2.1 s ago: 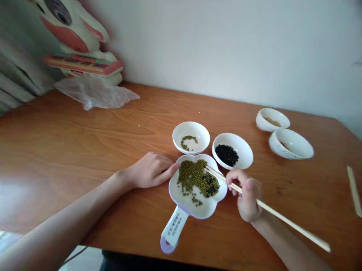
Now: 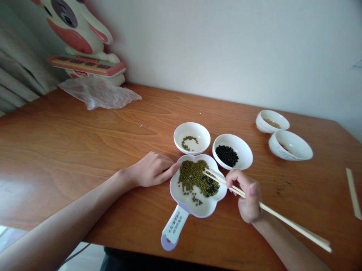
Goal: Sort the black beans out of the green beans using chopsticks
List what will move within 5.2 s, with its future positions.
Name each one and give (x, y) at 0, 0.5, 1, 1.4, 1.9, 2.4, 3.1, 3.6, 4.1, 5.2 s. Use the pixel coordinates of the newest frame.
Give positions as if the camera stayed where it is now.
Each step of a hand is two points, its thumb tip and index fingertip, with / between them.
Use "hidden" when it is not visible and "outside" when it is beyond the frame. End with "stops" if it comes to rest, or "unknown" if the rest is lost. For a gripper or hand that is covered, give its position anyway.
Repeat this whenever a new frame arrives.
pair of wooden chopsticks: (256, 202) (256, 200) (261, 206) (274, 202) (264, 208) (245, 225) (233, 217) (237, 233) (239, 232) (228, 229)
black bean: hidden hidden (206, 171) (238, 153) hidden hidden hidden hidden hidden hidden
left hand: (179, 168)/(166, 176) (179, 168)/(167, 177) (179, 168)/(167, 177) (179, 168)/(166, 176) (179, 168)/(165, 177) (179, 168)/(165, 176) (178, 166)/(168, 177) (178, 180)/(166, 183) (178, 176)/(167, 182) (176, 176)/(164, 181)
right hand: (253, 187)/(229, 191) (247, 181)/(229, 191) (261, 196)/(234, 196) (290, 226)/(258, 193) (277, 227)/(246, 204) (234, 223)/(223, 208) (224, 201)/(217, 202) (227, 205)/(220, 207) (236, 211)/(224, 209) (258, 243)/(216, 224)

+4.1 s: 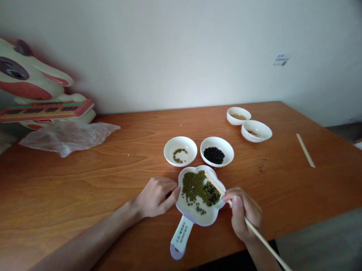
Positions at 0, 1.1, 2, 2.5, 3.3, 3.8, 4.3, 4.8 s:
pair of wooden chopsticks: (240, 215) (231, 216) (222, 218) (226, 215) stops
right hand: (234, 200)/(224, 202) (252, 216)/(222, 218) (234, 213)/(210, 214) (228, 198)/(211, 208) (228, 199)/(211, 207) (230, 197)/(211, 206) (234, 204)/(209, 207) (223, 196)/(207, 203)

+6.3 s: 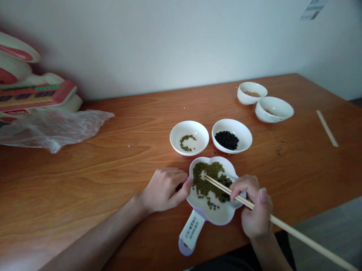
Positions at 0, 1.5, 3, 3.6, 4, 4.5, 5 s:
pair of wooden chopsticks: (257, 211) (261, 208) (238, 208) (247, 197) (247, 190) (247, 193) (247, 195)
right hand: (264, 193)/(234, 202) (301, 206)/(242, 201) (229, 189)/(224, 200) (248, 173)/(221, 186) (249, 166)/(218, 182) (248, 171)/(216, 183) (251, 170)/(217, 184)

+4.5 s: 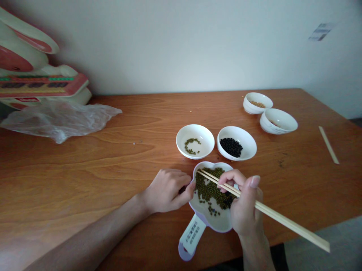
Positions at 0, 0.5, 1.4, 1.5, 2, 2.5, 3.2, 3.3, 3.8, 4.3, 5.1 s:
pair of wooden chopsticks: (252, 202) (252, 203) (252, 205) (252, 204) (257, 206) (256, 196) (251, 210) (251, 211) (250, 210) (250, 208) (257, 205)
right hand: (255, 180)/(220, 189) (258, 180)/(221, 190) (255, 181)/(220, 189) (250, 178)/(220, 190) (262, 181)/(226, 191) (282, 181)/(231, 175) (253, 188)/(224, 196) (250, 186)/(222, 195) (247, 184)/(221, 193) (246, 182)/(221, 191) unknown

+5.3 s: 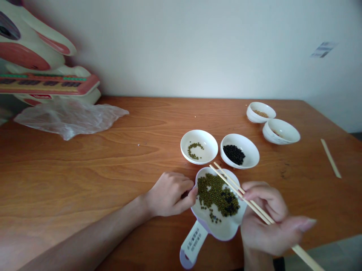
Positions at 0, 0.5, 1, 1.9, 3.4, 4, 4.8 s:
pair of wooden chopsticks: (262, 215) (253, 219) (252, 220) (252, 219) (251, 221) (251, 223) (253, 221)
right hand: (311, 221)/(244, 201) (263, 202)/(227, 206) (254, 199)/(224, 205) (248, 193)/(224, 204) (243, 192)/(222, 202) (231, 191)/(223, 203) (248, 193)/(223, 204)

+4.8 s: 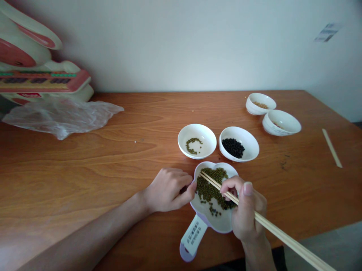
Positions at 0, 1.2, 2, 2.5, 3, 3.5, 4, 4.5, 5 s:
right hand: (247, 185)/(222, 197) (254, 188)/(223, 198) (254, 188)/(223, 197) (258, 191)/(225, 200) (255, 189)/(223, 198) (253, 189)/(222, 198) (251, 188)/(221, 198) (255, 188)/(223, 199) (256, 189)/(223, 198)

